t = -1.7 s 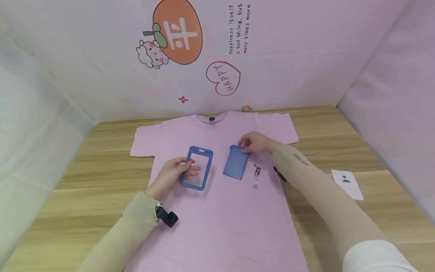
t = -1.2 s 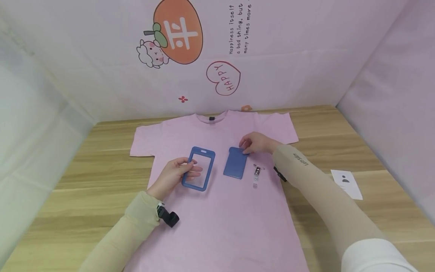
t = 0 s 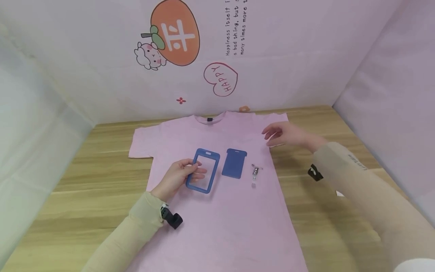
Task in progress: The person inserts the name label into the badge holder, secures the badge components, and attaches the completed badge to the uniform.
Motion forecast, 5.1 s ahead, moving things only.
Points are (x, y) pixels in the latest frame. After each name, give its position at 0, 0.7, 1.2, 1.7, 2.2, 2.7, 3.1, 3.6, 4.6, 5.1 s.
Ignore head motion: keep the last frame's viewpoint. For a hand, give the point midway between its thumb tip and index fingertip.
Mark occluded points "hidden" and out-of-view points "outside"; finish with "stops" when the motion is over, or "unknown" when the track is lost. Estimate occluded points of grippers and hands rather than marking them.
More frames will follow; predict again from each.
blue badge holder frame with clear window: (203, 171) (207, 172) (207, 173) (208, 174) (210, 175) stops
white printed ID card: (339, 194) (339, 194) (339, 194) (339, 194) (339, 194) (347, 180) (345, 181) (347, 180) (344, 177) (326, 171)
left hand: (204, 166) (208, 167) (209, 167) (209, 168) (211, 169) stops
right hand: (269, 140) (309, 150) (334, 156) (344, 163) (343, 170) (341, 173) (343, 175) (342, 176) (340, 167) (326, 160)

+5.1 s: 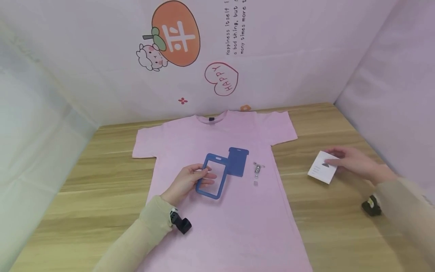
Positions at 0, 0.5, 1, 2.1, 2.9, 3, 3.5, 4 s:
blue badge holder frame with clear window: (213, 176) (220, 173) (223, 168) (226, 164) stops
white printed ID card: (324, 167) (303, 160) (279, 153) (248, 147) (254, 156) (254, 155) (243, 154) (235, 156)
left hand: (214, 171) (222, 167) (224, 164) (227, 159) stops
right hand: (327, 158) (308, 152) (287, 143) (263, 144) (266, 146) (266, 145) (255, 142) (244, 143)

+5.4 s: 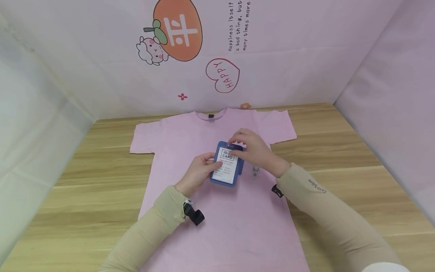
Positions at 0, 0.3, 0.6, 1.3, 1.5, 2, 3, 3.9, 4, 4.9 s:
blue badge holder frame with clear window: (226, 164) (223, 164) (215, 165) (200, 165) (200, 164) (203, 165) (204, 166) (212, 165) (212, 164) (218, 167)
solid blue badge back plate: (241, 168) (241, 168) (241, 168) (241, 168) (241, 168) (239, 154) (240, 155) (238, 148) (241, 144) (253, 138)
white printed ID card: (226, 165) (223, 165) (214, 166) (199, 166) (199, 166) (202, 166) (203, 168) (211, 166) (212, 166) (218, 169)
left hand: (227, 160) (224, 161) (216, 161) (200, 161) (199, 161) (202, 162) (204, 163) (212, 161) (213, 160) (219, 163)
right hand: (233, 149) (238, 141) (245, 138) (239, 140) (239, 143) (240, 151) (241, 153) (241, 139) (243, 137) (259, 131)

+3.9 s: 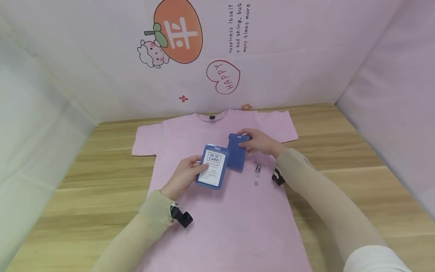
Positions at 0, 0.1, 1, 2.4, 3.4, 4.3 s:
blue badge holder frame with clear window: (213, 166) (213, 166) (219, 169) (226, 172) stops
solid blue badge back plate: (237, 152) (239, 149) (250, 141) (243, 141) stops
white printed ID card: (212, 168) (213, 168) (219, 171) (225, 173) stops
left hand: (213, 162) (214, 162) (220, 165) (228, 167) stops
right hand: (242, 141) (244, 139) (260, 132) (251, 130) stops

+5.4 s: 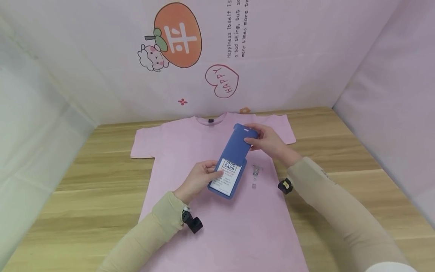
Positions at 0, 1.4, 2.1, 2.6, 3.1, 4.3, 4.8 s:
blue badge holder frame with clear window: (226, 175) (226, 176) (225, 176) (226, 176) (225, 175) (219, 160) (219, 161)
solid blue badge back plate: (240, 144) (240, 143) (237, 151) (236, 151) (233, 156) (233, 148) (233, 152)
white printed ID card: (226, 176) (226, 177) (224, 179) (224, 180) (222, 182) (213, 163) (213, 165)
left hand: (228, 170) (228, 169) (227, 170) (227, 170) (227, 169) (214, 157) (215, 158)
right hand: (248, 133) (248, 133) (245, 139) (245, 139) (242, 143) (247, 139) (250, 139)

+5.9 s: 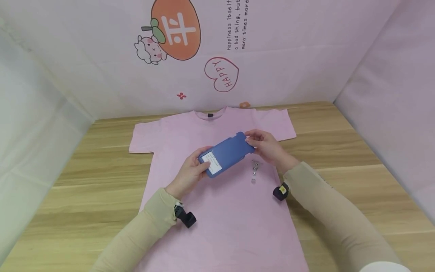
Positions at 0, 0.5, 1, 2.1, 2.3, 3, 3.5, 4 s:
solid blue badge back plate: (232, 150) (227, 154) (227, 155) (224, 158) (224, 159) (221, 159) (215, 158) (214, 159)
right hand: (249, 138) (245, 141) (245, 143) (241, 146) (241, 146) (254, 139) (257, 149) (257, 157)

